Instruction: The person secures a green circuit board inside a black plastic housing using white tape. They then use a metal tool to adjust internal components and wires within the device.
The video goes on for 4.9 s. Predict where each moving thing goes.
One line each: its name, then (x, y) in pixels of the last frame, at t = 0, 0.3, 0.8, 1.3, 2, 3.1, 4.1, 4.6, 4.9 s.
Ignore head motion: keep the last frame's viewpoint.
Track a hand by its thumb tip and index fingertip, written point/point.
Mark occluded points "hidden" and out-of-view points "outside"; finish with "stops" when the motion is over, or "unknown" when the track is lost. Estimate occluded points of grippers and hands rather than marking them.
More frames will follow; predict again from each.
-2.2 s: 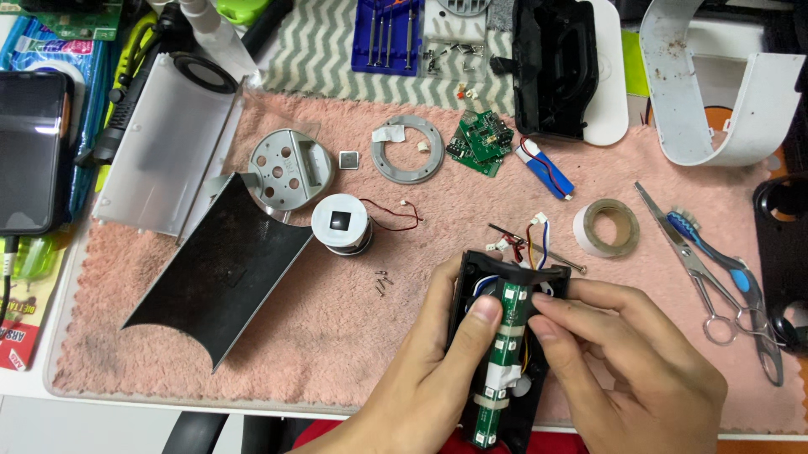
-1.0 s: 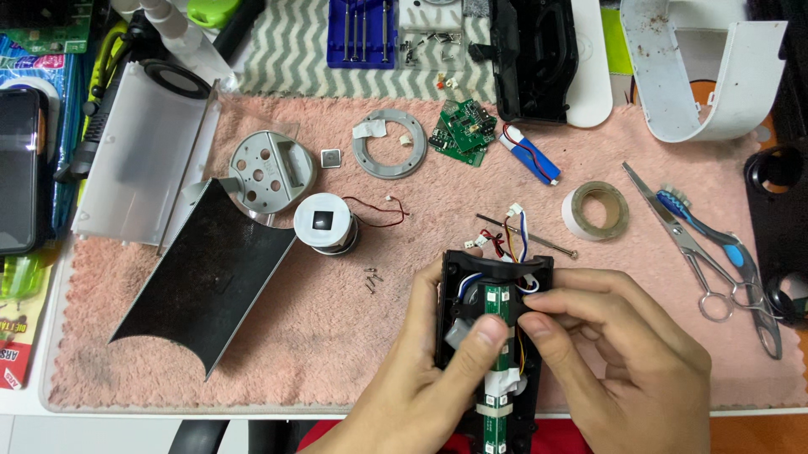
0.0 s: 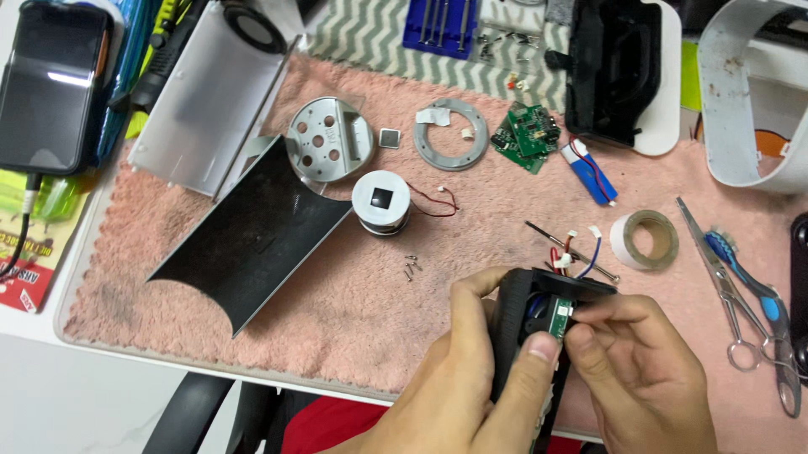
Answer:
black plastic speaker housing: (530, 368) (530, 369) (537, 368) (522, 358) (525, 363) (511, 358) stops
green LED circuit board on black bracket: (548, 376) (546, 376) (534, 375) (518, 367) (524, 373) (507, 368) (512, 361) stops
left hand: (548, 337)/(528, 277) (550, 340)/(524, 275) (543, 323)/(552, 284) (530, 311)/(541, 271) (541, 331)/(536, 276) (528, 319)/(530, 263) (524, 313)/(524, 284) (520, 319)/(520, 276) (488, 328)/(511, 271)
right hand: (574, 339)/(582, 319) (577, 340)/(584, 323) (588, 343)/(630, 324) (586, 341)/(613, 293) (569, 334)/(568, 303) (566, 344)/(569, 288) (554, 326)/(563, 279) (561, 325)/(560, 298) (561, 325)/(562, 301)

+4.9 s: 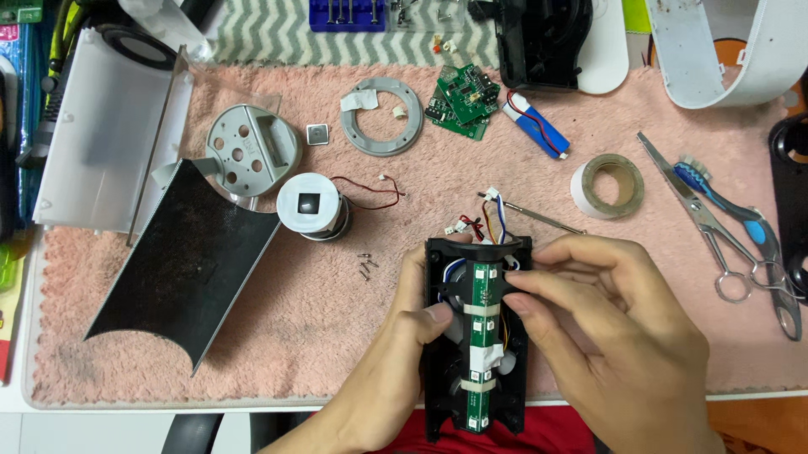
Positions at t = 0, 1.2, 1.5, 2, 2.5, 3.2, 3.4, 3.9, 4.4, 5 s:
black plastic speaker housing: (477, 335) (477, 335) (472, 333) (471, 335) (473, 333) (487, 306) (482, 307) (473, 302) stops
green LED circuit board on black bracket: (482, 346) (480, 344) (475, 343) (474, 344) (473, 339) (491, 314) (485, 310) (472, 313) (472, 313) (480, 311)
left hand: (439, 315)/(464, 247) (437, 295)/(465, 251) (431, 295)/(464, 249) (435, 294)/(466, 248) (437, 290)/(466, 250) (451, 299)/(434, 225) (460, 304)/(435, 236) (452, 418)/(444, 355) (439, 376)/(442, 364) (445, 378)/(441, 363)
right hand: (520, 296)/(516, 271) (514, 292)/(510, 267) (511, 297)/(516, 252) (521, 287)/(519, 263) (524, 281)/(517, 270) (534, 385)/(524, 349) (529, 410)/(520, 360) (514, 399)/(519, 353) (509, 374)/(507, 344) (510, 362)/(510, 354)

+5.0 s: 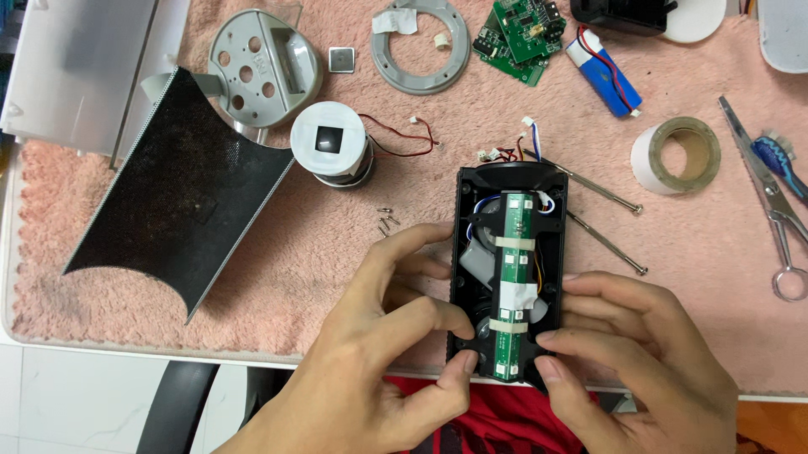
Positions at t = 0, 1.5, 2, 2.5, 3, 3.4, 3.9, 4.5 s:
green LED circuit board on black bracket: (514, 286) (510, 288) (504, 295) (529, 306) (587, 298) (576, 319) (555, 316) (548, 310)
left hand: (473, 358)/(470, 341) (485, 367)/(476, 344) (502, 401)/(493, 371) outside/(532, 391) (493, 256)/(492, 219) (511, 222)/(499, 190) (487, 222)/(488, 197) (509, 322)/(511, 293)
right hand: (541, 345)/(542, 336) (548, 356)/(545, 340) (571, 352)/(553, 330) (591, 327)/(581, 266) (680, 235)/(621, 213) (638, 239)/(585, 227) (608, 244)/(588, 206) (579, 237)/(574, 206)

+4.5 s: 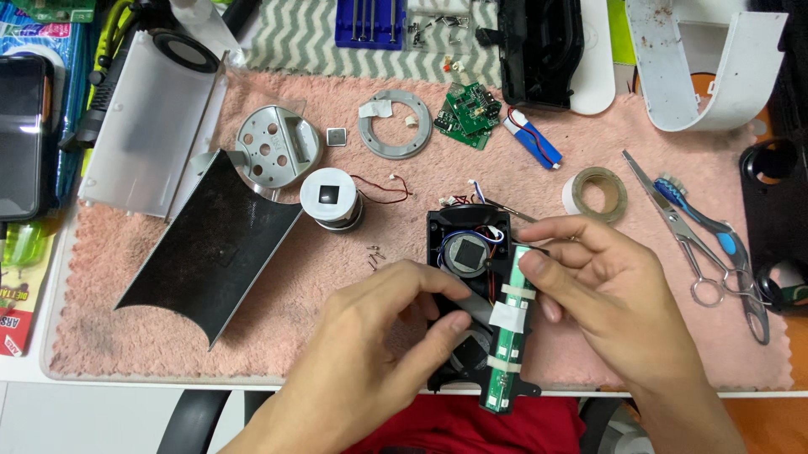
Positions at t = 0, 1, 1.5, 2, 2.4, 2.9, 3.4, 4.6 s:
green LED circuit board on black bracket: (510, 328) (474, 311) (481, 314) (479, 308) (482, 310) (487, 310) (485, 306) (478, 307)
left hand: (464, 322)/(465, 302) (471, 399)/(451, 250) (488, 413)/(466, 270) (486, 397)/(473, 275) (494, 407)/(466, 268) (494, 401)/(480, 276) (489, 392)/(480, 280) (485, 401)/(466, 272)
right hand: (523, 264)/(519, 240) (526, 296)/(530, 258) (524, 287)/(526, 274) (509, 306)/(491, 276) (520, 304)/(498, 269) (513, 296)/(497, 276) (535, 288)/(529, 273) (515, 294)/(507, 273)

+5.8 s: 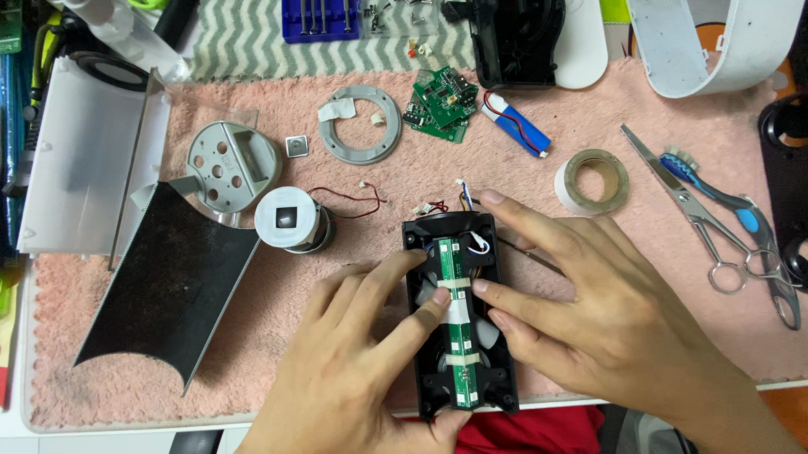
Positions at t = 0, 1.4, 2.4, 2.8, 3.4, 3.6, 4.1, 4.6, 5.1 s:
left hand: (476, 422)/(450, 292) (419, 334)/(436, 287) (440, 303)/(429, 297) (436, 301)/(434, 293) (445, 297)/(423, 288) (442, 316)/(427, 256) (440, 309)/(429, 258) (423, 327)/(442, 287) (423, 328)/(436, 292)
right hand: (491, 309)/(476, 290) (472, 248)/(484, 242) (486, 254)/(511, 227) (482, 239)/(501, 231) (479, 244)/(493, 235) (489, 237)/(489, 229) (494, 271)/(483, 254) (494, 275)/(485, 259) (487, 287)/(484, 243)

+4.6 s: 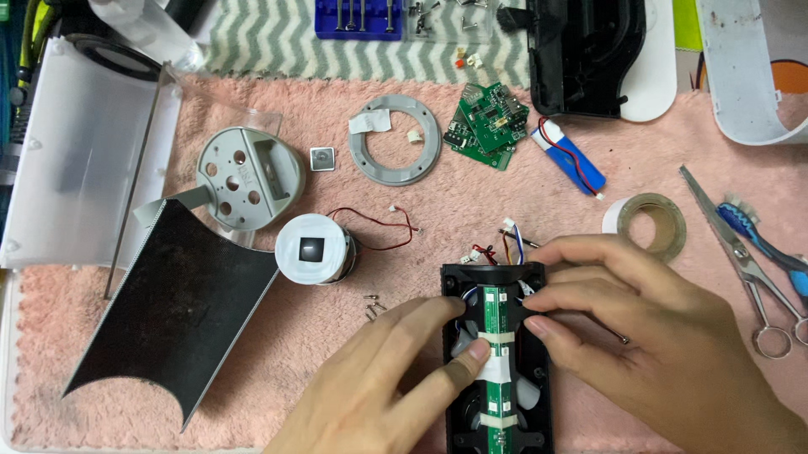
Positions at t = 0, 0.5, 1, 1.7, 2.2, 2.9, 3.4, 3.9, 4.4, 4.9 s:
green LED circuit board on black bracket: (499, 377) (495, 376) (503, 378) (499, 384) (496, 384) (498, 385) (499, 389) (509, 392) (510, 367) (498, 370)
left hand: (460, 386)/(485, 345) (458, 384)/(475, 344) outside/(490, 346) outside/(486, 357) outside/(482, 362) outside/(481, 357) outside/(483, 363) outside/(497, 362) (485, 408)/(497, 334) (459, 387)/(485, 339)
right hand: (538, 327)/(530, 309) (532, 344)/(535, 297) (541, 322)/(535, 304) outside/(543, 410) outside/(541, 401) outside/(542, 402) outside/(536, 408) outside/(540, 368) (536, 369)/(554, 265) (521, 377)/(556, 275)

